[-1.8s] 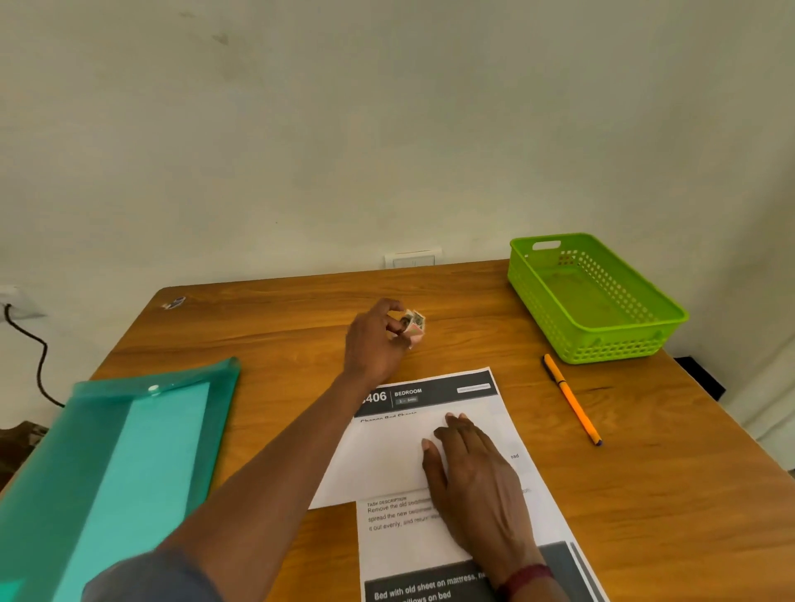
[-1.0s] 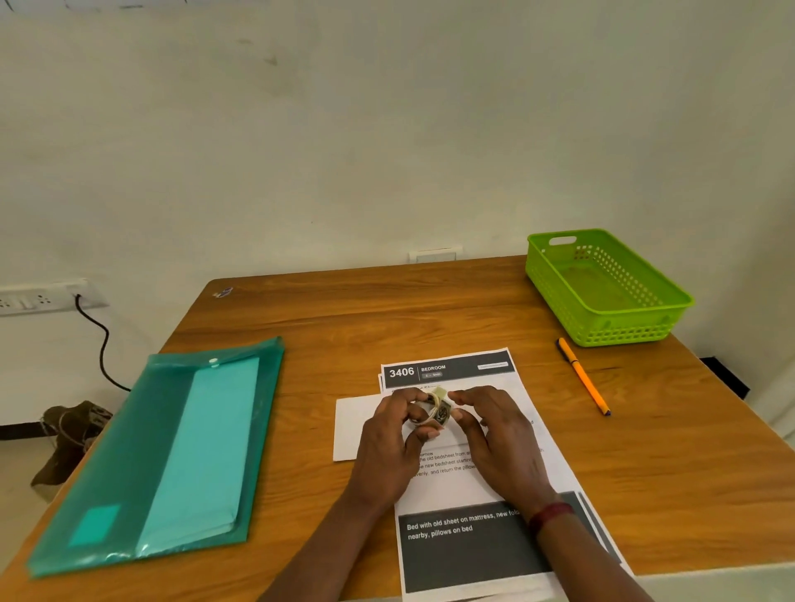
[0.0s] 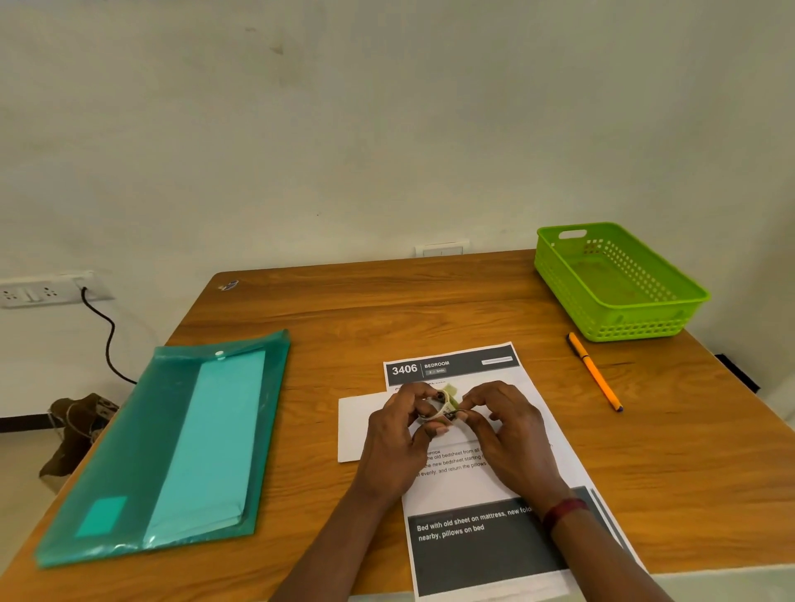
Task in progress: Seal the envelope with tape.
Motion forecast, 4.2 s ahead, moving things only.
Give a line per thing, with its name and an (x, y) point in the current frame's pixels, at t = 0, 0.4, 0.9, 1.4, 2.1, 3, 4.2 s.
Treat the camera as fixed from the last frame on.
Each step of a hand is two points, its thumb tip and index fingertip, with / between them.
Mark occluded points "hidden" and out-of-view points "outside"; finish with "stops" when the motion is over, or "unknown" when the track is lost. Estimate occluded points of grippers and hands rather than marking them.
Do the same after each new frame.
small roll of patterned sticker tape: (441, 405) (443, 404) (437, 399) (372, 328) (356, 321) stops
small piece of sticker tape: hidden hidden (469, 399) (465, 406) (469, 401) (518, 382) (507, 387)
left hand: (443, 422)/(435, 390) (443, 423)/(433, 391) (440, 418)/(427, 385) (372, 336)/(368, 307) (351, 333)/(354, 299) (496, 409)/(498, 388) (499, 421)/(504, 391)
right hand: (464, 414)/(462, 407) (466, 414)/(466, 408) (478, 403)/(478, 396) (476, 411)/(475, 400) (482, 402)/(478, 394) (523, 372)/(514, 374) (510, 374)/(499, 374)

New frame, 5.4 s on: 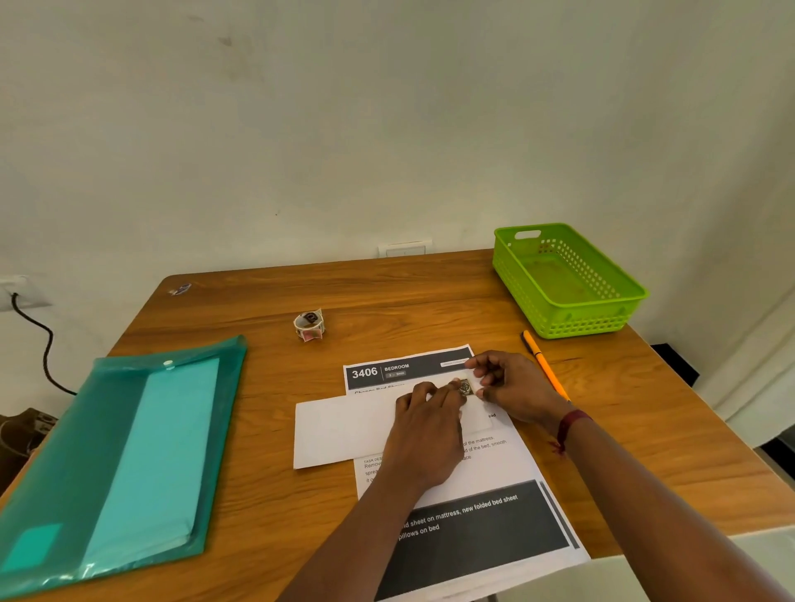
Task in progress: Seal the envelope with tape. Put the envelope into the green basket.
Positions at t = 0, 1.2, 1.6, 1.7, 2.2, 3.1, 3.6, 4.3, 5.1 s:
small piece of sticker tape: (465, 387) hidden (464, 389) (461, 387) (438, 374) (438, 336) (473, 263) (540, 230) (528, 255)
white envelope: (385, 425) (385, 425) (379, 421) (375, 422) (380, 424) (396, 394) (470, 327) (581, 255) (562, 274)
printed paper sheet numbered 3406: (467, 464) (467, 464) (467, 464) (467, 464) (457, 455) (416, 413) stops
left hand: (455, 416)/(461, 389) (386, 377)/(396, 362) (335, 406)/(322, 387) (336, 409)/(319, 391) (342, 400)/(312, 424) (352, 362)/(350, 398) (442, 312)/(442, 330) (591, 287)/(571, 279) (580, 286)/(542, 266)
right hand: (484, 392)/(469, 370) (463, 397)/(451, 390) (374, 445)/(372, 416) (367, 447)/(367, 418) (369, 451)/(366, 430) (409, 411)/(409, 417) (485, 372)/(475, 374) (623, 266)/(620, 276) (599, 269)/(601, 291)

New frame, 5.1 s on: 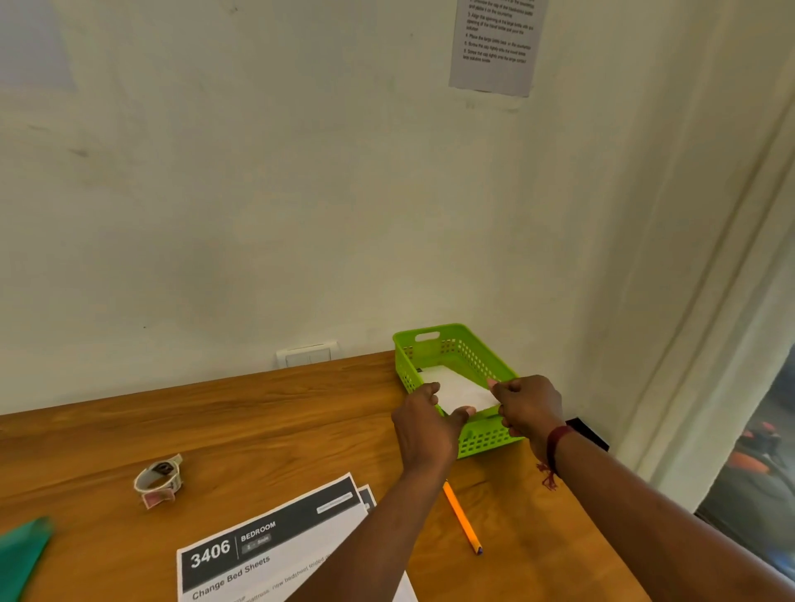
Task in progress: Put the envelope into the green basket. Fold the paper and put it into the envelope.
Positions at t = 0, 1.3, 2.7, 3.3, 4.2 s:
printed paper sheet numbered 3406: (292, 571) (292, 571) outside outside outside
left hand: (473, 405)/(435, 382) outside/(258, 547) (208, 593)/(187, 527) (190, 566)/(194, 526) outside/(201, 601)
right hand: (491, 380)/(497, 403) outside/(342, 525) outside/(288, 586) (313, 536)/(298, 478) (319, 585)/(311, 569)

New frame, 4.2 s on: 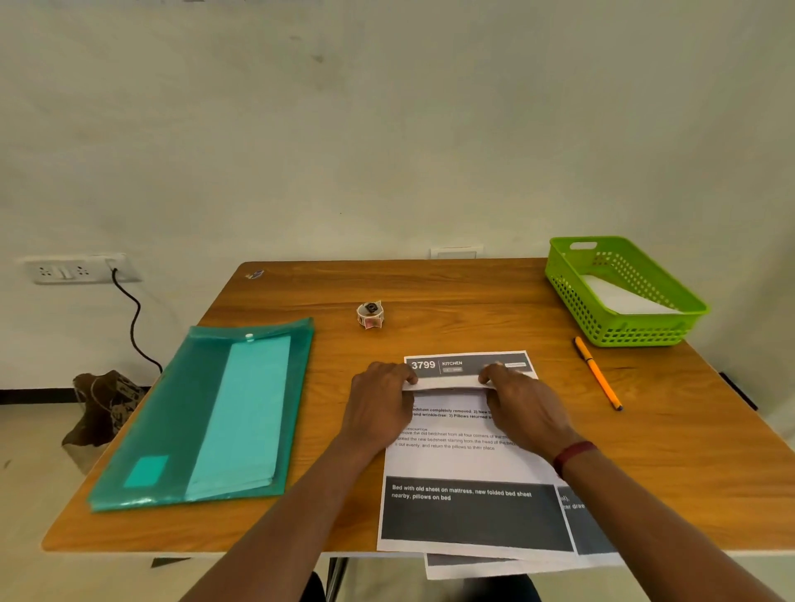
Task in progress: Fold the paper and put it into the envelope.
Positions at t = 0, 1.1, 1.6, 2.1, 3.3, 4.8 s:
printed paper sheet numbered 3406: (466, 456) (449, 459) (463, 460) (471, 457) (455, 437) (452, 429)
left hand: (407, 390)/(416, 378) (431, 415)/(411, 372) (427, 409)/(411, 373) (431, 417)/(421, 367) (406, 376)/(405, 352) (421, 418)/(417, 383)
right hand: (493, 390)/(487, 380) (449, 424)/(454, 377) (475, 411)/(479, 376) (472, 407)/(471, 368) (490, 380)/(493, 352) (479, 413)/(478, 388)

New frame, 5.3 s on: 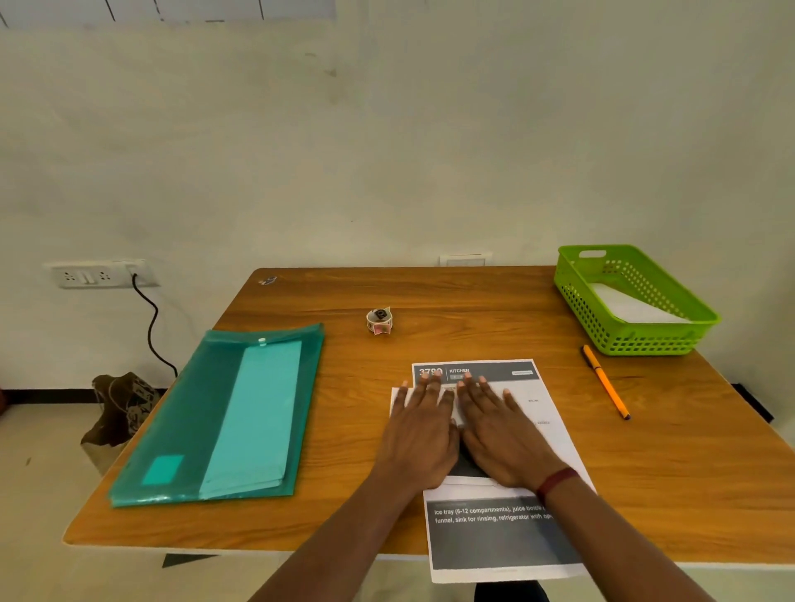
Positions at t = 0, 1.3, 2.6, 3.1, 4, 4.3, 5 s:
printed paper sheet numbered 3406: (456, 433) (455, 432) (458, 408) (461, 411) (453, 417) (452, 419) (463, 417)
left hand: (454, 423)/(448, 386) (429, 420)/(412, 378) (411, 392)/(410, 370) (422, 439)/(419, 416) (450, 424)/(439, 387) (445, 422)/(419, 381) (406, 407)/(387, 368)
right hand: (467, 417)/(462, 380) (481, 427)/(491, 386) (500, 385)/(503, 374) (505, 438)/(503, 411) (463, 426)/(463, 386) (471, 429)/(483, 382) (476, 427)/(482, 383)

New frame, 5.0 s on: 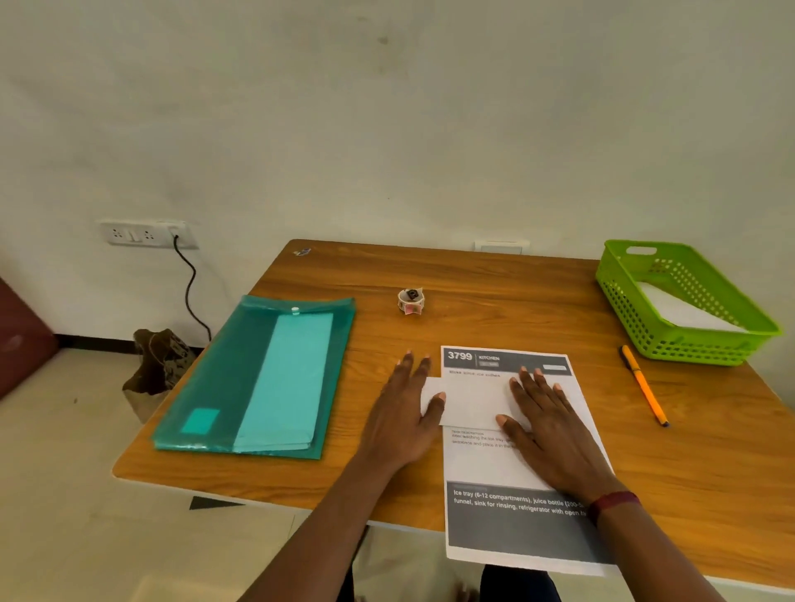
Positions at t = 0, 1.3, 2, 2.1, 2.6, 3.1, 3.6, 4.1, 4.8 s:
teal plastic document folder: (265, 375) (265, 376) (252, 368) (249, 365) (249, 367) (240, 367) (242, 374) (232, 383) (232, 383)
white envelope with yellow strip: hidden (294, 381) (294, 381) (294, 380) (294, 373) (266, 284) (251, 242) (289, 287) (317, 330)
left hand: (434, 388)/(417, 348) (223, 350)/(203, 344) (222, 347)/(205, 342) (222, 347)/(207, 342) (223, 348)/(207, 343) (227, 352)/(207, 346) (227, 352)/(210, 353) (234, 350)/(222, 342) (263, 317)/(267, 331)
right hand: (504, 415)/(512, 372) (314, 297)/(309, 303) (294, 302)/(311, 307) (292, 300)/(311, 303) (304, 301)/(301, 305) (293, 237)/(281, 232) (305, 204)/(277, 190) (376, 267)/(374, 265) (355, 374)/(360, 364)

